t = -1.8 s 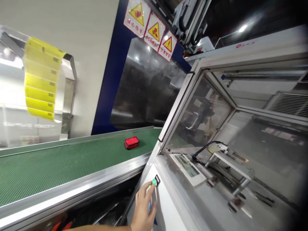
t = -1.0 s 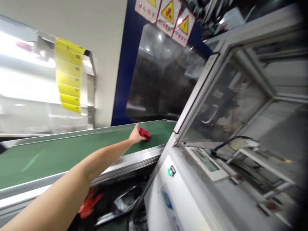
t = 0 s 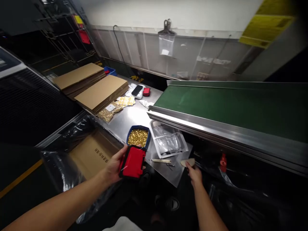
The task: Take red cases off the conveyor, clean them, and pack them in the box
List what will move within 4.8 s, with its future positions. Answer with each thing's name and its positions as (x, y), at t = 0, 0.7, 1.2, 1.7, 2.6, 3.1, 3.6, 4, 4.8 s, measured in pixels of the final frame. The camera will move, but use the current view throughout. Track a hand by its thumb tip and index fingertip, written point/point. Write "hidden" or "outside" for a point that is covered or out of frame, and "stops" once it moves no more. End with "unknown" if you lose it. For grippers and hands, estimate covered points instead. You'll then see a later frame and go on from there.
red and black plastic case: (133, 162) (106, 177) (91, 185) (78, 185) (124, 195) (117, 220) (128, 197) (126, 199) (110, 199)
flat wooden scraper: (188, 163) (107, 185) (81, 201) (177, 178) (177, 168) stops
left hand: (129, 146)/(142, 149) (116, 150)/(126, 167) (107, 152)/(113, 171) (89, 152)/(113, 160) (103, 220)/(116, 171) (117, 193)/(144, 194) outside/(143, 171) outside/(138, 173) (97, 183)/(123, 173)
right hand: (187, 162)/(189, 164) (121, 187)/(121, 183) (105, 190)/(104, 186) (173, 174)/(182, 177) (138, 188)/(134, 175) (125, 213)/(134, 189) (136, 203)/(145, 178) (149, 183)/(142, 178) (168, 170)/(168, 168)

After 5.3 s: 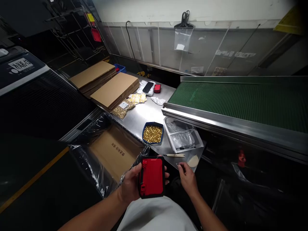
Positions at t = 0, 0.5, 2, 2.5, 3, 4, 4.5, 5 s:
red and black plastic case: (152, 176) (156, 173) (144, 195) (145, 197) (154, 178) (158, 197) (158, 205) (158, 203)
metal nail clippers: (180, 165) (187, 169) (178, 192) (177, 194) (195, 200) (195, 184) (195, 178) (196, 197)
left hand: (142, 165)/(161, 160) (147, 159)/(167, 162) (162, 215)/(133, 181) (162, 218)/(134, 184) (155, 202)/(146, 155) (153, 214)/(170, 181) (157, 217)/(171, 186) (156, 208)/(168, 182)
right hand: (180, 166)/(179, 166) (190, 167)/(190, 167) (172, 199)/(178, 188) (172, 199)/(177, 190) (204, 199)/(192, 191) (177, 182)/(176, 178) (188, 181)/(189, 167) (191, 206)/(197, 192)

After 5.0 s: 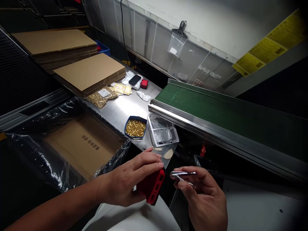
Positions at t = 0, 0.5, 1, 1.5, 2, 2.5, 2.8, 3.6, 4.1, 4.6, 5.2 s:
red and black plastic case: (152, 185) (150, 185) (150, 189) (149, 190) (150, 189) (150, 188) (149, 186) (136, 181) (128, 189) (128, 182) (133, 178)
metal nail clippers: (182, 176) (180, 178) (179, 180) (178, 181) (182, 178) (179, 178) (187, 176) (164, 165) (167, 168) (162, 164) (138, 167)
left hand: (148, 191)/(163, 166) (146, 190)/(163, 166) (143, 194)/(164, 168) (142, 196)/(166, 170) (146, 197)/(169, 169) (145, 194)/(167, 168) (145, 193)/(165, 167) (137, 175)/(139, 162) (133, 166)/(132, 171) (128, 158)/(139, 164) (123, 151)/(140, 155)
right hand: (179, 182)/(183, 171) (176, 181)/(181, 174) (176, 185)/(182, 174) (174, 190)/(179, 177) (181, 184)/(185, 175) (176, 183)/(180, 174) (183, 180)/(188, 173) (164, 162)/(167, 164) (166, 168)/(168, 169) (161, 165)/(160, 167) (136, 172)/(136, 171)

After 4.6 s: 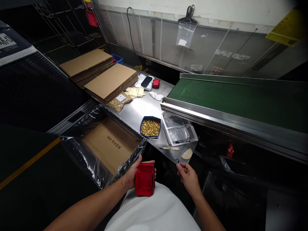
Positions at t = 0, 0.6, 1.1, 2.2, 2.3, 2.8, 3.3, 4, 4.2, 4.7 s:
red and black plastic case: (145, 179) (147, 175) (147, 178) (150, 188) (151, 188) (159, 172) (165, 173) (172, 169) (175, 170) (172, 178)
metal nail clippers: (179, 163) (153, 165) (150, 165) (155, 166) (159, 165) (177, 159) (178, 153) (194, 156) (197, 155) (195, 158)
left hand: (143, 156)/(155, 162) (137, 148)/(154, 153) (139, 147)/(157, 154) (148, 149)/(161, 167) (148, 148)/(161, 167) (147, 145)/(158, 149) (167, 178)/(166, 158) (161, 174)/(161, 160) (162, 172)/(163, 159) (166, 168)/(167, 166)
right hand: (177, 164)/(177, 167) (149, 169)/(150, 169) (147, 169)/(147, 165) (161, 171)/(152, 162) (165, 172)/(157, 161) (173, 165)/(171, 160) (179, 157)/(175, 160) (199, 159)/(189, 156) (205, 159)/(193, 155) (199, 166)/(189, 161)

